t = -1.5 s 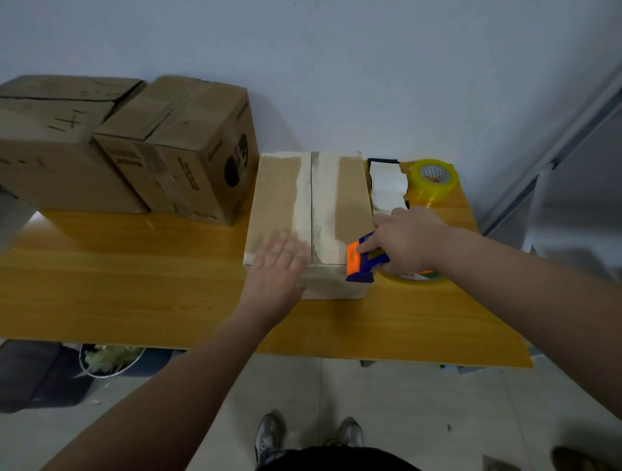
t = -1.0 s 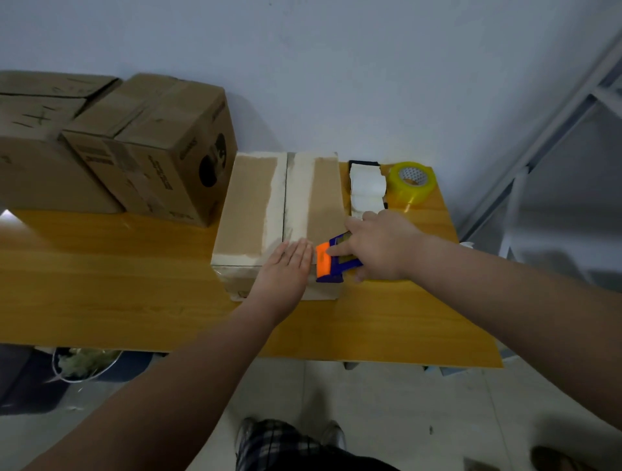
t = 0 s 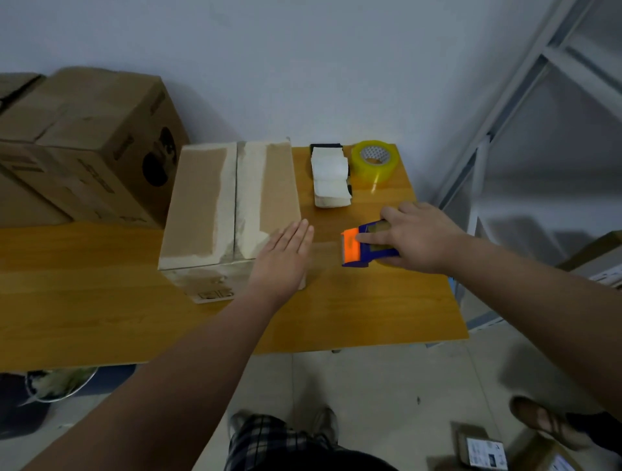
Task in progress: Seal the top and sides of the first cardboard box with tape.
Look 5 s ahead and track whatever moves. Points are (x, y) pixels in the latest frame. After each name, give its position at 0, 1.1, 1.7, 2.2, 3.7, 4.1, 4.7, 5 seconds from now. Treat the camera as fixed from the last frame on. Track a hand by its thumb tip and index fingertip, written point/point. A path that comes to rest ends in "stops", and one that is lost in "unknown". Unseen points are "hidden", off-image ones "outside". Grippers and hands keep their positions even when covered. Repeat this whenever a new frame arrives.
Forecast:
blue and orange tape dispenser: (383, 244) (367, 272) (352, 281) stops
left hand: (306, 251)/(311, 217) (328, 258)/(310, 222) (330, 258)/(310, 224) (285, 264)/(282, 226) (250, 260)/(278, 226) (250, 261)/(278, 227) (292, 267)/(284, 226) (231, 277)/(216, 236)
right hand: (374, 259)/(351, 229) (356, 255)/(378, 232) (344, 227)/(343, 236) (329, 242)/(341, 235) (299, 258)/(296, 234) (297, 257)/(283, 229) (300, 273)/(287, 230) (300, 271)/(289, 229)

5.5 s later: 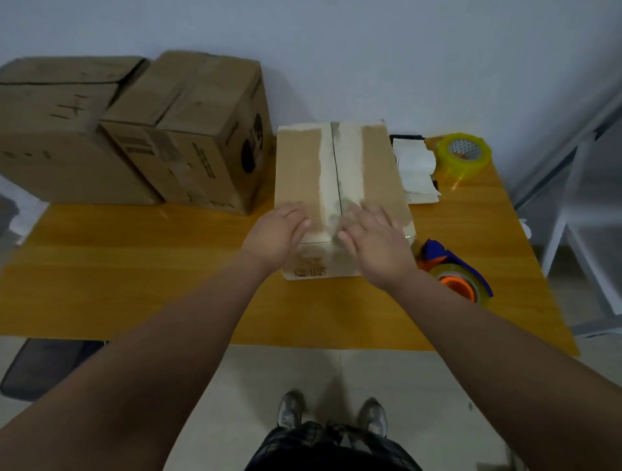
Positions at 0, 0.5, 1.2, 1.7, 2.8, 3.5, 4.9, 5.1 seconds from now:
cardboard box with pale torn strips: (340, 197) (340, 197) (340, 197) (340, 197) (341, 200) (288, 262) (327, 205) (336, 191)
left hand: (309, 219)/(309, 207) (294, 248)/(305, 209) (353, 237)/(355, 203) (375, 241)/(370, 201) (288, 233)/(280, 209) (249, 311)/(245, 251) (359, 255)/(348, 219) (373, 239)/(358, 213)
right hand: (341, 229)/(342, 218) (321, 252)/(329, 211) (375, 224)/(365, 204) (389, 232)/(383, 200) (398, 212)/(423, 187) (366, 260)/(367, 251) (442, 263)/(452, 230) (446, 280)/(453, 244)

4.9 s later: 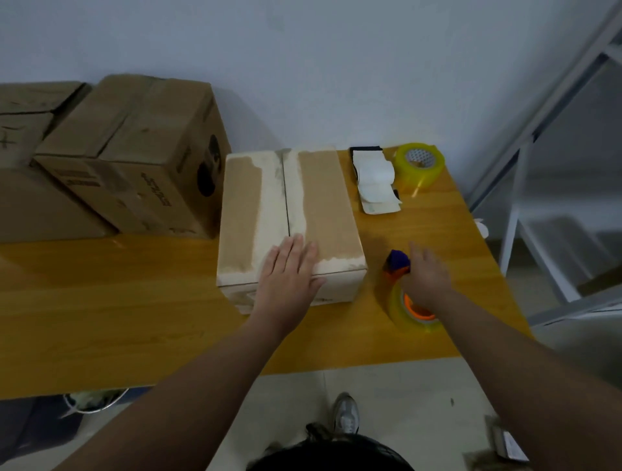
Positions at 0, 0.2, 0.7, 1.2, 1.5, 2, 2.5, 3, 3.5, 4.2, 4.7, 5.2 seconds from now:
cardboard box with pale torn strips: (289, 227) (295, 207) stops
blue and orange tape dispenser: (412, 293) (414, 291) (412, 259) (366, 211) (311, 215) (320, 241) (309, 243) stops
left hand: (324, 277)/(311, 240) (337, 259)/(320, 232) (332, 238)/(324, 221) (322, 152)/(328, 192) (254, 185)/(260, 204) (219, 247)/(207, 272) (215, 253)/(201, 266) (231, 256)/(226, 274) (228, 263)/(228, 281) (238, 263)/(238, 281) (231, 260)/(212, 263) (238, 262)/(234, 256)
right hand: (406, 273)/(414, 240) (413, 289)/(417, 253) (410, 264)/(421, 232) (363, 229)/(364, 164) (301, 232)/(282, 158) (299, 250)/(271, 216) (288, 249)/(262, 220) (291, 252)/(265, 227) stops

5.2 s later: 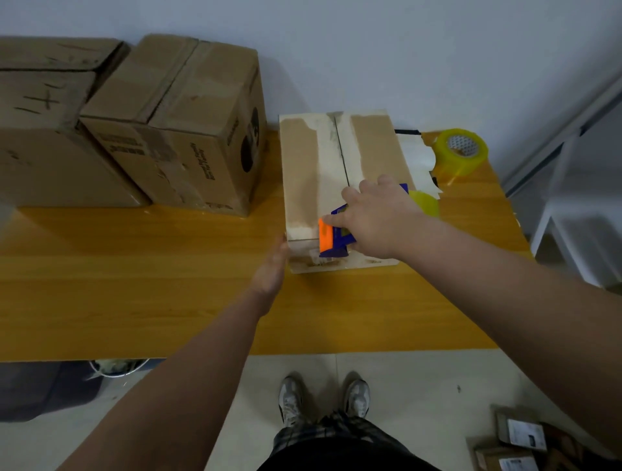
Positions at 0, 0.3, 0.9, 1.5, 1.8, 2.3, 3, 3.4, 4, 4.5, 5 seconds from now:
blue and orange tape dispenser: (369, 224) (369, 222) (367, 216) (375, 218) (452, 210) (430, 212) (418, 212) (497, 216) (494, 216) (494, 226) (469, 233)
left hand: (287, 242)/(278, 235) (289, 252)/(302, 205) (299, 243)/(314, 220) (289, 233)/(311, 200) (283, 233)/(313, 198) (273, 225)/(297, 195) (364, 237)/(367, 195) (366, 240)/(363, 199) (411, 220)/(408, 184) stops
right hand: (347, 234)/(323, 210) (344, 230)/(320, 208) (339, 224)/(321, 205) (361, 220)/(330, 196) (425, 223)/(399, 192) (406, 218)/(386, 198) (396, 219)/(377, 196) (473, 229)/(451, 190) (472, 230)/(455, 190) (477, 242)/(458, 206) (450, 235)/(426, 218)

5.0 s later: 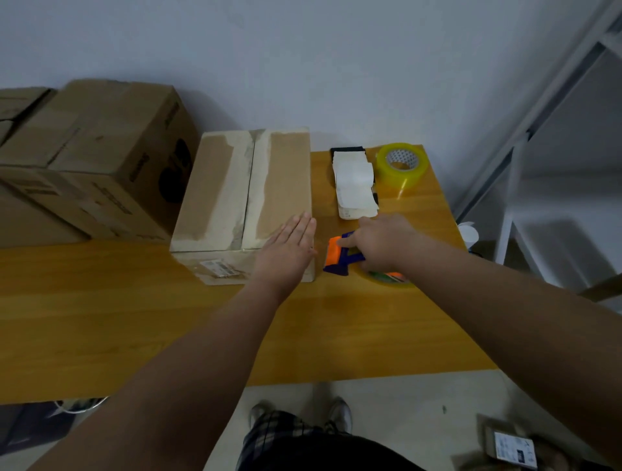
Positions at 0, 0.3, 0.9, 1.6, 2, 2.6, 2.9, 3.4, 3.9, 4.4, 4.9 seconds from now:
blue and orange tape dispenser: (369, 255) (404, 259) (366, 278) stops
left hand: (315, 243)/(311, 210) (313, 243)/(311, 211) (324, 251)/(312, 212) (318, 264)/(313, 212) (292, 265)/(289, 219) (286, 267)/(285, 218) (283, 267)/(285, 217) (284, 283)/(281, 221) (235, 284)/(229, 237) (174, 244)/(182, 239) (186, 248)/(197, 214)
right hand: (358, 257)/(337, 240) (378, 266)/(375, 261) (355, 267)/(367, 254) (324, 241)/(337, 232) (315, 252)/(320, 247) (302, 259)/(308, 250) (300, 253)/(309, 247) (295, 248)/(301, 237) (298, 276)/(280, 229) (260, 250)/(277, 232) (201, 247)/(219, 213)

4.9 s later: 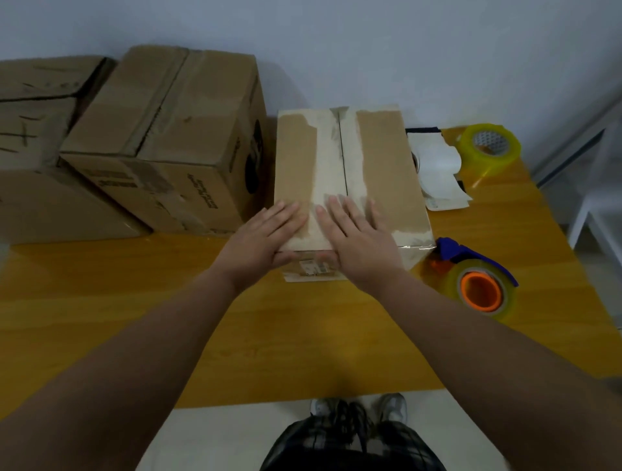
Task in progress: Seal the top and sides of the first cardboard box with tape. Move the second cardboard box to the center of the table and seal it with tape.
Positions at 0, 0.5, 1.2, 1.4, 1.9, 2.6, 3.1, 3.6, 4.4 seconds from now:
cardboard box with pale torn strips: (349, 192) (349, 192) (349, 192) (349, 192) (349, 192) (361, 172) (365, 155) (362, 160) (362, 160)
brown cardboard box with round black logo: (172, 139) (172, 139) (172, 139) (172, 139) (172, 139) (172, 139) (172, 139) (184, 149) (214, 176)
left hand: (298, 251)/(301, 210) (320, 249)/(301, 209) (408, 250)/(388, 196) (402, 257)/(388, 200) (403, 247)/(393, 203) (321, 216)/(316, 180) (317, 193)/(305, 168) (145, 173)/(133, 144) (118, 183)/(111, 162)
right hand: (315, 249)/(324, 208) (356, 252)/(358, 210) (398, 241)/(398, 203) (404, 254)/(402, 206) (418, 196)/(404, 198) (429, 178)/(432, 192) (403, 173)/(406, 143) (225, 156)/(224, 127) (231, 179)/(249, 169)

